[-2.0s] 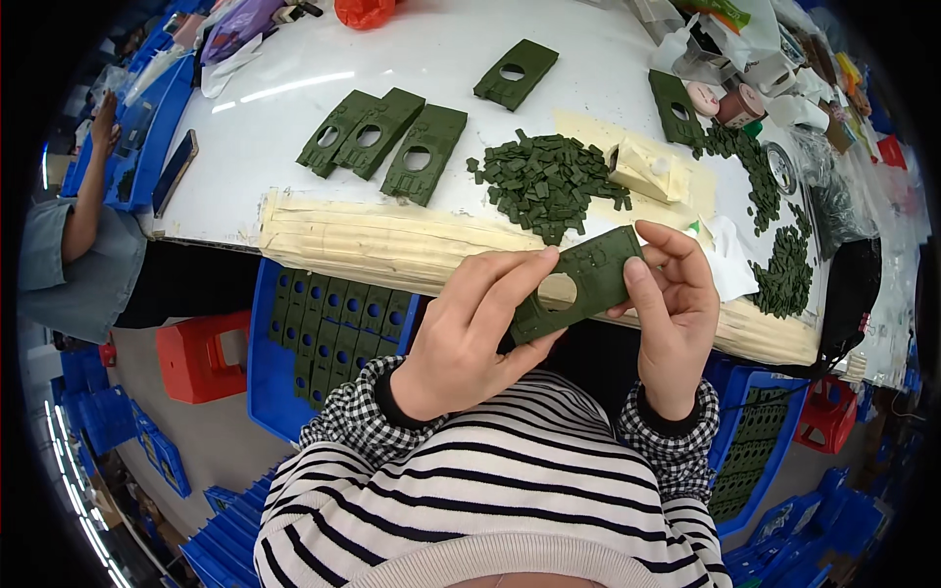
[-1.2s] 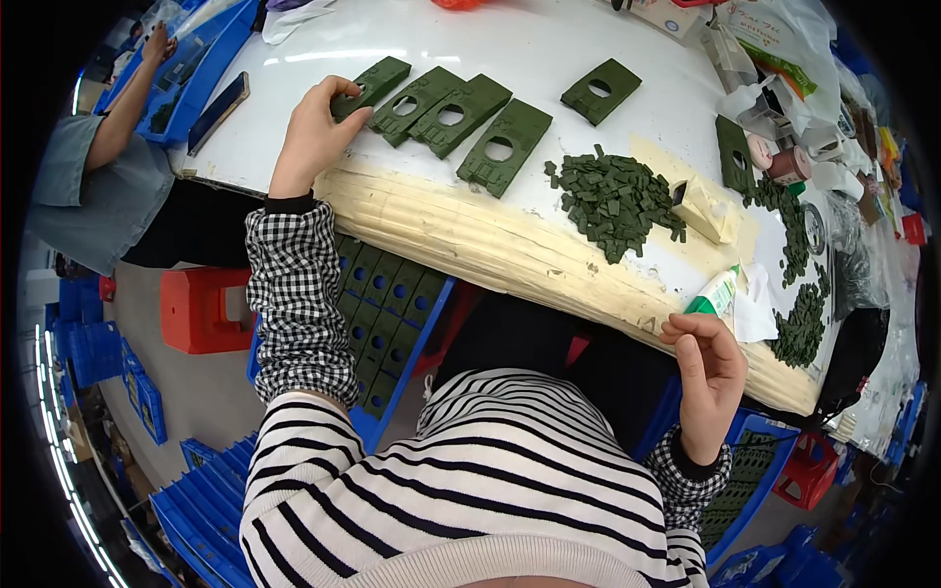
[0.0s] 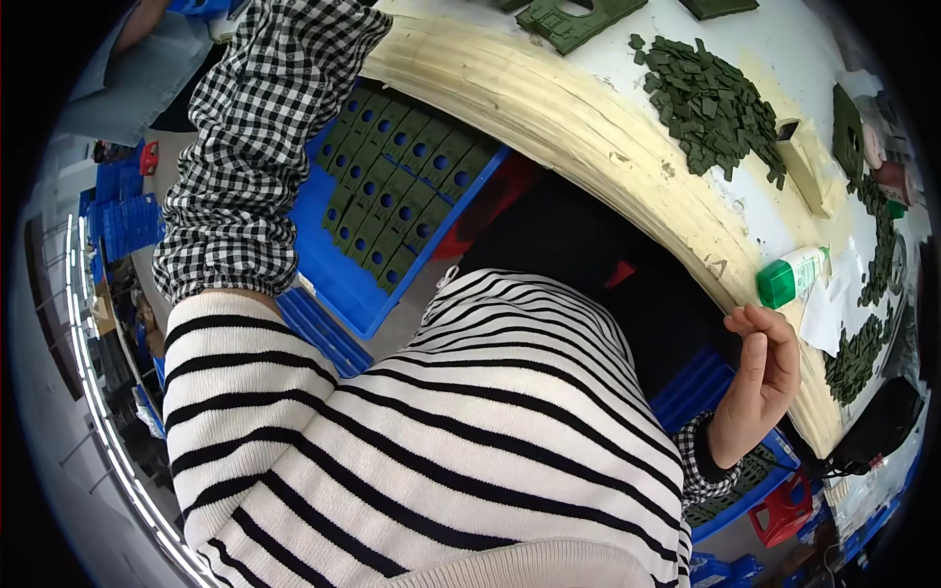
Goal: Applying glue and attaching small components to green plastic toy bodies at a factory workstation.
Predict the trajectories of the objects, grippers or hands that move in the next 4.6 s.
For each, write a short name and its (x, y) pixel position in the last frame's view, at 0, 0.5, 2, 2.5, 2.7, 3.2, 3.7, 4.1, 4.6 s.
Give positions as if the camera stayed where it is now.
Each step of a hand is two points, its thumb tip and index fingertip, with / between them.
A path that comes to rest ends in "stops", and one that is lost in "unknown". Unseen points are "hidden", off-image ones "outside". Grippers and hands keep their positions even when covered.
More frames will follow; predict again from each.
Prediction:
green plastic toy tank body: hidden hidden (337, 198) (322, 195) (325, 196) (328, 197) (327, 198) (297, 201) (282, 207)
green plastic toy tank body: outside outside (347, 210) hidden hidden hidden hidden hidden hidden
left hand: outside outside (329, 206)/(322, 206) (318, 201)/(323, 209) (322, 203)/(327, 211) (325, 204)/(328, 207) (324, 202)/(329, 206) (297, 206)/(310, 204) (284, 210)/(297, 209)
right hand: (751, 332)/(750, 308) (735, 346)/(732, 324) (588, 328)/(596, 306) (598, 332)/(603, 308) stops

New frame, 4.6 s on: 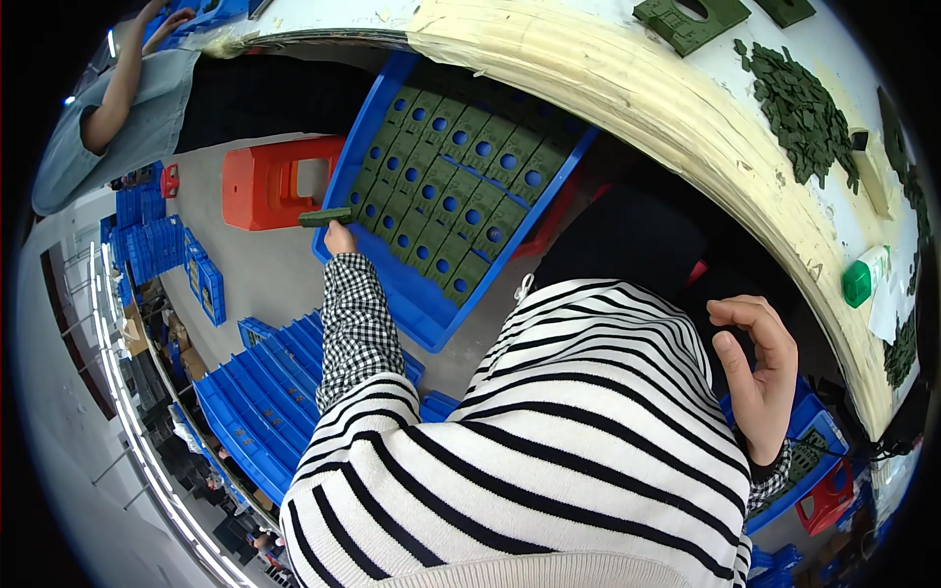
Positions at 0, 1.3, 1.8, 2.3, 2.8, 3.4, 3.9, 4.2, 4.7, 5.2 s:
green plastic toy tank body: (326, 216) (358, 233) hidden hidden hidden hidden hidden hidden hidden hidden
green plastic toy tank body: (691, 18) (691, 18) (691, 18) outside hidden outside (348, 239) (382, 251) (389, 254) (418, 288)
green plastic toy tank body: (787, 7) (787, 7) (787, 7) (787, 7) (787, 7) outside (347, 245) (381, 256) (380, 251) (389, 270)
left hand: (329, 219)/(343, 217) (359, 239)/(352, 250) (338, 83)/(325, 92) outside unknown
right hand: (714, 338)/(718, 311) (712, 346)/(715, 322) (711, 339)/(715, 311) (752, 350)/(755, 328) (756, 351)/(759, 327) (758, 360)/(763, 336) (745, 347)/(745, 324) (739, 343)/(739, 322) unknown

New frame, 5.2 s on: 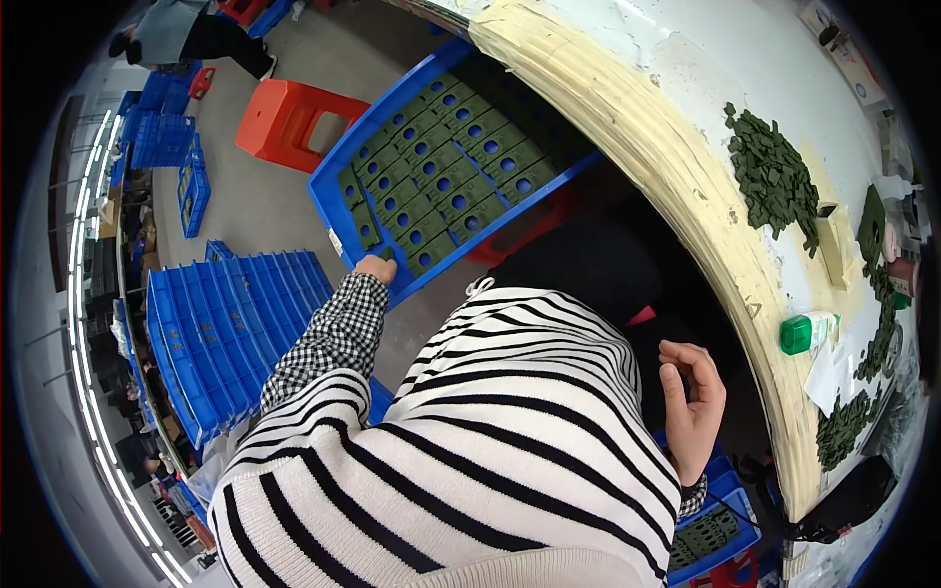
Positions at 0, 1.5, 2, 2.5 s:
blue tray of green toy bodies: (706, 532) (706, 532) (690, 580) outside
left hand: (392, 262)/(374, 268) (661, 327)/(656, 324) (650, 334)/(651, 332) (652, 343)/(657, 340)
right hand: (664, 366)/(667, 349) (567, 570)/(569, 547) (613, 578)/(605, 563) (615, 582)/(621, 565)

